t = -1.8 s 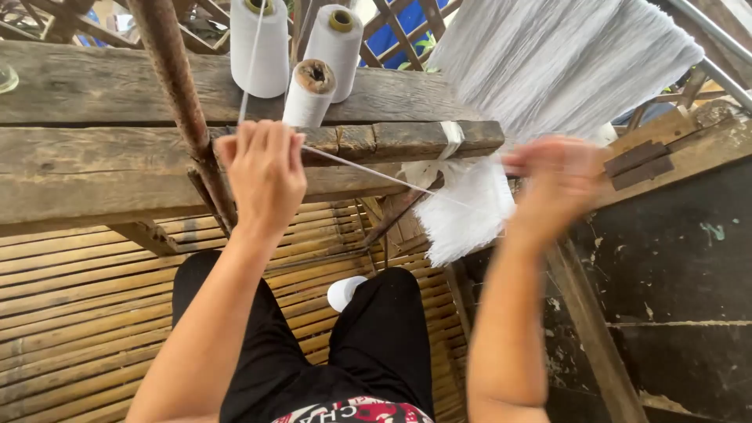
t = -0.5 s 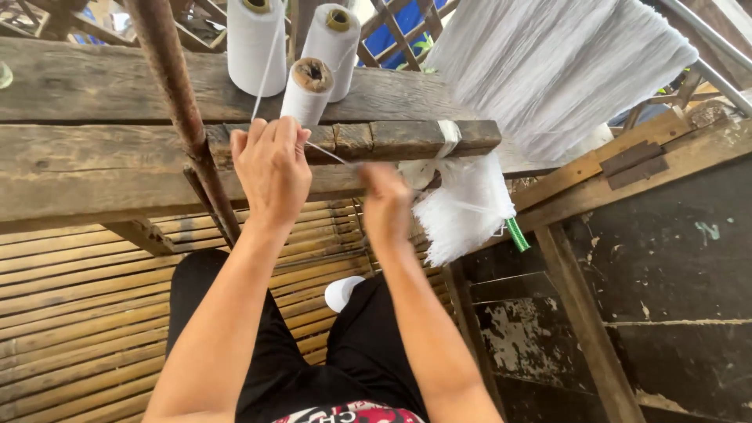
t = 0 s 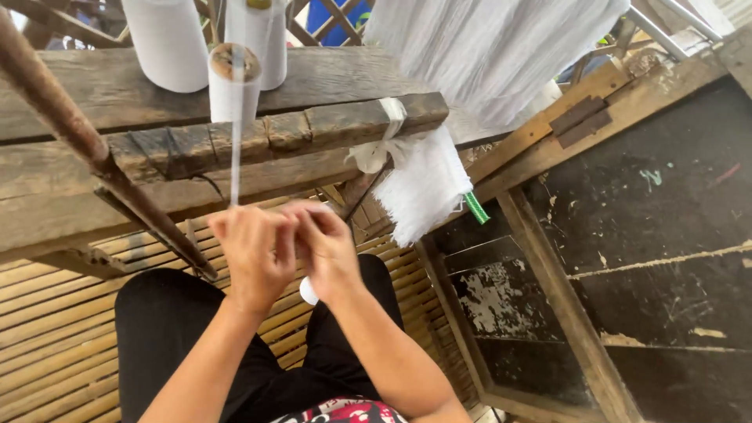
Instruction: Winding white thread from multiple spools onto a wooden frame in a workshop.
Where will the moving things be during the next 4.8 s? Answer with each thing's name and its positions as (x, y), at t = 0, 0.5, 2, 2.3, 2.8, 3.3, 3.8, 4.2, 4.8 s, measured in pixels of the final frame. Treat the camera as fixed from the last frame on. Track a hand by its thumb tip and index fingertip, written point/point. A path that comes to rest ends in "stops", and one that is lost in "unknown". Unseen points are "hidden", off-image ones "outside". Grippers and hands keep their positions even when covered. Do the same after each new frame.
white thread strand: (236, 176) (273, 144) (242, 191) (270, 176) (292, 168) (334, 175) (346, 199) (338, 199) (358, 206)
left hand: (287, 214)/(287, 230) (215, 116)/(211, 133) (286, 227)/(283, 236) (189, 161)/(189, 175) (224, 145)/(231, 159) (307, 140)/(313, 155) (354, 168)/(355, 181) (279, 161)/(277, 170) (356, 162)/(356, 172)
right hand: (297, 210)/(294, 208) (445, 134)/(428, 143) (311, 226)/(306, 224) (545, 160)/(539, 170) (555, 266)/(559, 264) (387, 204)/(384, 204) (381, 202)/(369, 200) (604, 279)/(613, 265) (403, 231)/(395, 228)

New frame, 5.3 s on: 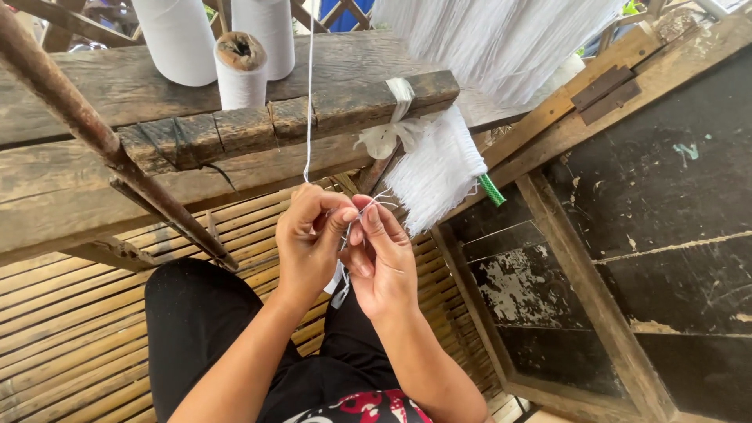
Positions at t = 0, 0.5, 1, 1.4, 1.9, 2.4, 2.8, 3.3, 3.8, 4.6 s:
white thread strand: (348, 229) (284, 216) (257, 162) (274, 131) (273, 146) (301, 177) (274, 132) (185, 121) (320, 199) (217, 135)
left hand: (356, 204)/(356, 210) (173, 213)/(178, 222) (202, 147)/(202, 161) (243, 103)/(232, 120) (309, 173)/(310, 189) (230, 165)/(235, 178) (230, 102)/(226, 124) (253, 139)/(255, 160) (259, 192)/(260, 203) (274, 152)/(275, 166)
right hand: (373, 209)/(360, 196) (494, 211)/(495, 208) (440, 67)/(409, 87) (322, 164)/(308, 157) (318, 179)/(313, 173) (536, 171)/(537, 175) (322, 150)/(311, 158) (277, 187)/(265, 173) (512, 202)/(508, 205) (286, 161)/(272, 153)

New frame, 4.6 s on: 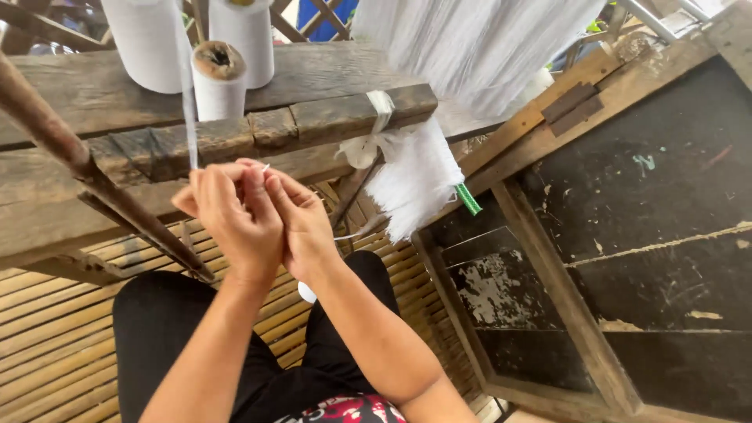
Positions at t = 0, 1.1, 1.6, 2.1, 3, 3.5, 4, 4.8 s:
white thread strand: (193, 150) (161, 138) (261, 191) (227, 153) (245, 154) (233, 184) (311, 212) (247, 132)
left hand: (253, 167)/(254, 181) (235, 155)/(234, 176) (175, 180)/(182, 197) (205, 134)/(206, 156) (223, 116)/(219, 138) (283, 217)/(282, 228) (333, 268)/(330, 280) (218, 118)/(215, 133)
right hand: (266, 176)/(251, 166) (261, 182)/(244, 168) (502, 184)/(511, 185) (252, 196)/(242, 196) (300, 169)/(303, 189) (293, 225)/(284, 222) (342, 269)/(340, 268) (281, 182)/(274, 188)

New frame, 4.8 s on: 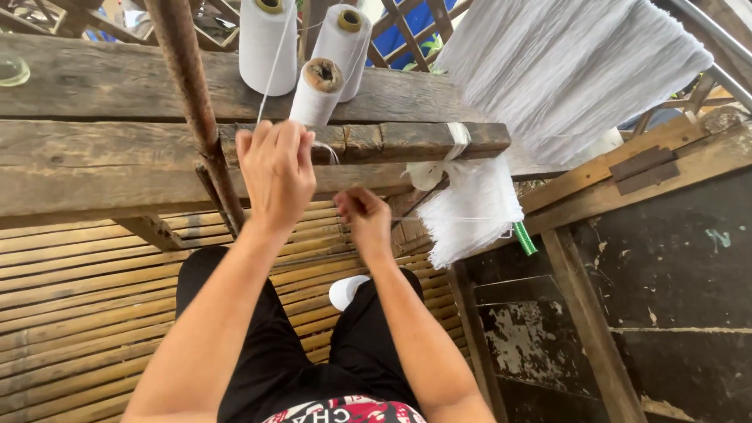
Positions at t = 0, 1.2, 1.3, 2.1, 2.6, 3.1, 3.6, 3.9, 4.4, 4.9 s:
white thread strand: (327, 148) (323, 248) (327, 228) (215, 173) (325, 193) (361, 224) (337, 159) (325, 155) (369, 248) (340, 162)
left hand: (308, 133)/(302, 146) (289, 239)/(289, 244) (255, 205)/(255, 217) (259, 209)/(263, 218) (352, 233)/(346, 246) (293, 206)/(292, 219) (305, 133)/(294, 150) (304, 132)/(299, 149) (337, 239)/(344, 245) (316, 131)/(308, 147)
right hand: (343, 197)/(335, 202) (407, 270)/(410, 269) (519, 263)/(516, 268) (460, 275)/(464, 274) (351, 240)/(347, 235) (565, 247)/(564, 257) (372, 177)/(364, 179) (343, 205)/(337, 205) (426, 259)/(435, 261) (363, 188)/(358, 190)

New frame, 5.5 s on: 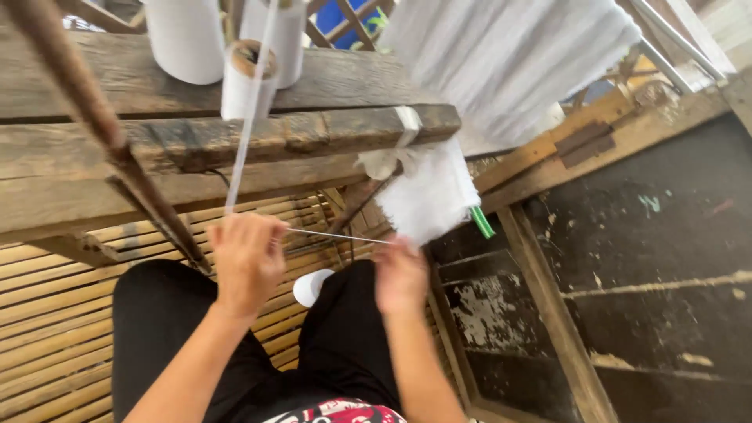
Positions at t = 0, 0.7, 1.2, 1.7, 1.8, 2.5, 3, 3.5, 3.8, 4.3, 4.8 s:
white thread strand: (320, 234) (232, 160) (293, 152) (225, 148) (254, 171) (275, 140) (313, 230) (287, 143) (238, 175) (292, 144) (297, 235)
left hand: (277, 227)/(281, 233) (282, 187)/(277, 199) (239, 121)/(232, 134) (290, 167)/(287, 182) (304, 210)/(301, 225) (255, 115)/(246, 134) (256, 220)/(262, 229) (264, 116)/(257, 136) (291, 212)/(288, 225) (237, 112)/(230, 129) (263, 230)/(266, 234)
right hand: (389, 240)/(396, 242) (286, 195)/(268, 189) (504, 120)/(494, 138) (289, 180)/(277, 164) (312, 203)/(306, 204) (306, 182)/(297, 185) (402, 239)/(411, 242) (319, 177)/(311, 184) (298, 211)/(296, 209) (504, 177)/(449, 140) (356, 245)/(359, 246)

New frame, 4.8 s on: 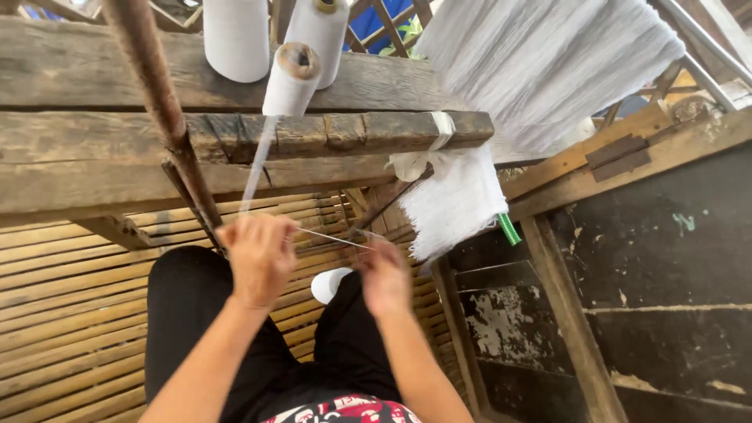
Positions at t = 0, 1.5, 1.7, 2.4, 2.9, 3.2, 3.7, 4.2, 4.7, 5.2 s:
white thread strand: (320, 235) (285, 137) (296, 146) (337, 175) (312, 143) (320, 176) (333, 152) (266, 141) (336, 181) (257, 130)
left hand: (289, 227)/(291, 232) (274, 107)/(262, 124) (286, 132)/(281, 152) (275, 145)/(268, 160) (305, 128)/(299, 146) (355, 225)/(350, 241) (285, 122)/(279, 137) (323, 168)/(317, 183) (275, 152)/(268, 169) (313, 160)/(307, 174)
right hand: (376, 248)/(379, 249) (342, 203)/(333, 200) (307, 222)/(296, 216) (611, 174)/(609, 186) (314, 186)/(305, 180) (360, 221)/(359, 221) (540, 133)/(523, 148) (332, 189)/(325, 179) (589, 186)/(583, 193) (323, 191)/(311, 177)

